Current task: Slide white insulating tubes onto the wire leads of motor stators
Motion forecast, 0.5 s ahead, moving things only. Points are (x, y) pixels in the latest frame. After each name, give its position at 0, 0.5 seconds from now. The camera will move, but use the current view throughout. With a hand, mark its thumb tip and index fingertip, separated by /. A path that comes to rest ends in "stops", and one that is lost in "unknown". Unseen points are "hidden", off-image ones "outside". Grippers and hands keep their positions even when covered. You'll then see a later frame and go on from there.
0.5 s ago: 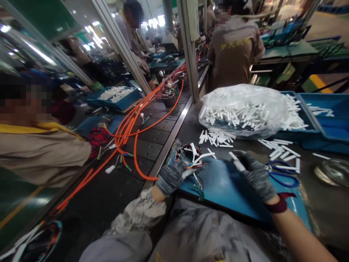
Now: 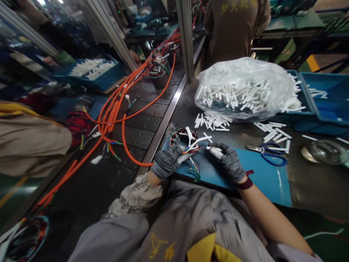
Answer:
white insulating tube: (205, 148) (193, 149)
right hand: (208, 149)/(207, 146) (202, 151)/(196, 147)

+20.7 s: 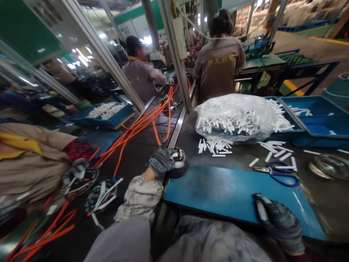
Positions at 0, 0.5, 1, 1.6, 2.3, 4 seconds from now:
motor stator with orange cable: (176, 162) (192, 170) (193, 168) (193, 170) (198, 177) (196, 172)
left hand: (184, 164)/(179, 160) (185, 169)/(183, 147) (133, 155)/(125, 148) (191, 169)/(194, 167) (190, 174)/(190, 174) (199, 190)/(196, 171)
right hand: (261, 203)/(258, 194) (262, 202)/(262, 195) (247, 189)/(244, 183) (197, 179)/(192, 167) (195, 178)/(191, 170) (219, 166)/(214, 161)

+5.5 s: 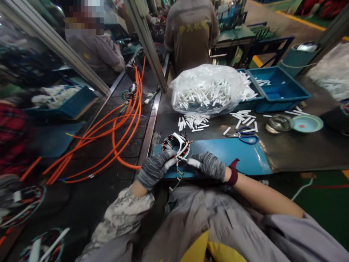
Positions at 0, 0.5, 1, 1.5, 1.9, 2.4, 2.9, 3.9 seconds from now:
white insulating tube: hidden (220, 131) (188, 143) (184, 144) (182, 146) (191, 141) stops
white insulating tube: hidden hidden hidden hidden hidden hidden (203, 143) (188, 154)
left hand: (174, 159)/(176, 154) (175, 156)/(176, 151) (174, 157)/(177, 150) (177, 155)/(185, 146) (177, 156)/(181, 148) (179, 162)/(179, 149) (179, 161)/(185, 153) (181, 157)/(182, 154)
right hand: (187, 162)/(189, 167) (217, 131)/(216, 129) (192, 143)/(187, 141) (189, 140)/(189, 144) (186, 143)/(182, 144) (203, 128)/(205, 125) (205, 146)/(201, 139) (188, 153)/(186, 159)

